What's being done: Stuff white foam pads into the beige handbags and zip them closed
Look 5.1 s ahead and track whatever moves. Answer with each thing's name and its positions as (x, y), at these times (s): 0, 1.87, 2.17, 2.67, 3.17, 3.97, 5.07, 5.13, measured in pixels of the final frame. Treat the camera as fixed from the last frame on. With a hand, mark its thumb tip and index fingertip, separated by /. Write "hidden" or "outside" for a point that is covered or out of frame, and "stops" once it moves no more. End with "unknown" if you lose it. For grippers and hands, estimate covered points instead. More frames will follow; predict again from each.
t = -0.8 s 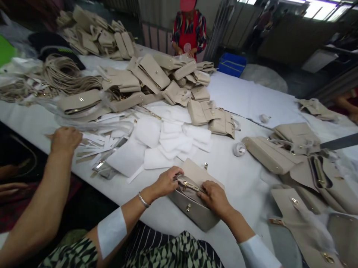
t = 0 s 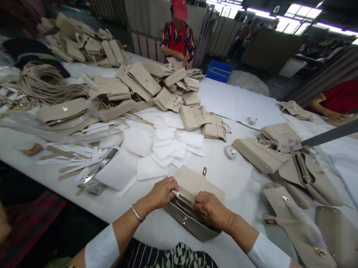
beige handbag with flap and gold clasp: (193, 203) (199, 200) stops
white foam pad: hidden (205, 195) (199, 203) (206, 214) (201, 213) (203, 210) (200, 202) (200, 204)
left hand: (171, 193)/(177, 194) (200, 189)/(199, 182) (198, 194)/(193, 182) (194, 240)/(199, 186) (195, 234)/(197, 194) (193, 218)/(194, 196) (182, 218)/(184, 218) (181, 217)/(183, 217)
right hand: (196, 209)/(198, 215) (228, 228)/(218, 218) (208, 214)/(203, 200) (205, 219)/(202, 205) (200, 215)/(200, 209) (209, 211)/(216, 208) (207, 207)/(209, 205) (207, 211)/(208, 207)

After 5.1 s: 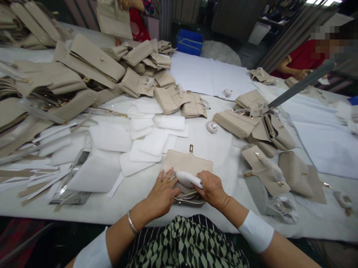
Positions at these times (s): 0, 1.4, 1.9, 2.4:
beige handbag with flap and gold clasp: (187, 177) (185, 182) (185, 170) (191, 173)
white foam pad: (189, 179) (178, 191) (182, 184) (186, 187)
left hand: (174, 196)/(176, 195) (171, 194)/(176, 185) (174, 189)/(179, 184) (175, 187)/(177, 184)
right hand: (196, 183)/(197, 180) (187, 194)/(181, 189) (191, 195)/(184, 185) unknown

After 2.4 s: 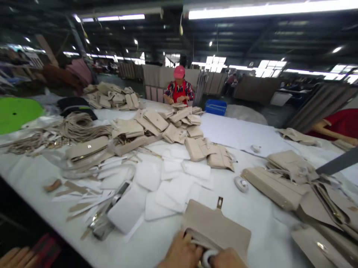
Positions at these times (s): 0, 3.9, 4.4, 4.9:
beige handbag with flap and gold clasp: (215, 237) hidden (210, 247) (210, 243)
white foam pad: (209, 258) hidden hidden (202, 247)
left hand: (195, 252)/(198, 249) outside (189, 253)/(190, 247) (191, 238)/(196, 234)

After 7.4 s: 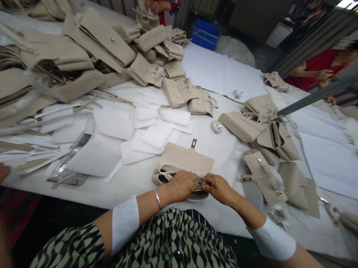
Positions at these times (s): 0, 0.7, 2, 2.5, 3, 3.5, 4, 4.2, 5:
beige handbag with flap and gold clasp: (182, 171) (183, 169) (186, 175) (176, 179) (176, 182) (177, 182) (177, 182) (176, 183) (178, 181)
left hand: (195, 187)/(192, 190) (205, 188)/(203, 187) (169, 172)/(165, 177) (156, 185)/(155, 189) (145, 188)/(146, 175) (153, 189)/(154, 174) (153, 185)/(152, 174) (152, 185)/(156, 174) (160, 185)/(161, 181)
right hand: (206, 187)/(205, 190) (207, 190)/(205, 189) (202, 195)/(203, 202) (171, 191)/(170, 193) (174, 195)/(172, 196) stops

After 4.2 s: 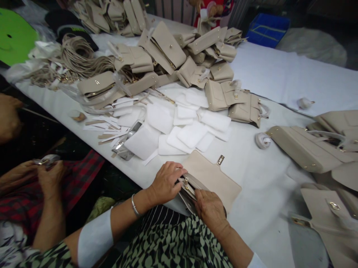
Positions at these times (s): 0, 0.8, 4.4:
beige handbag with flap and gold clasp: (244, 108) (244, 108) (205, 198)
left hand: (182, 181)/(187, 172) (189, 184)/(191, 181) unknown
right hand: (197, 199)/(197, 198) (197, 197)/(198, 198) (228, 212)/(220, 199)

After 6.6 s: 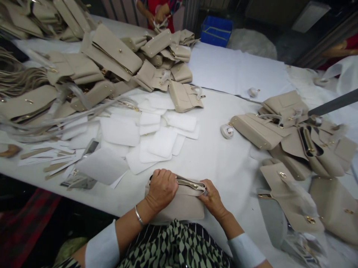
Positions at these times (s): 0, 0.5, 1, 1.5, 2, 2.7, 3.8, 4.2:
beige handbag with flap and gold clasp: (178, 197) (173, 203) (171, 206) (171, 206) (171, 206) (171, 206) (175, 206) (175, 205)
white foam pad: (103, 167) (103, 167) (102, 163) (142, 156) (180, 177) (179, 186) (191, 189) (190, 196)
left hand: (174, 179)/(173, 182) (126, 170)/(120, 160) (99, 163)/(97, 159) (115, 149)/(114, 144) (154, 165)/(166, 168) (178, 190)/(170, 187) (163, 201)/(169, 198) (163, 205)/(168, 202)
right hand: (197, 191)/(199, 188) (200, 201)/(197, 189) (201, 191)/(199, 184) (181, 172)/(181, 157) (192, 176)/(192, 173) (195, 183)/(186, 179) (192, 191)/(193, 184) (199, 204)/(194, 196)

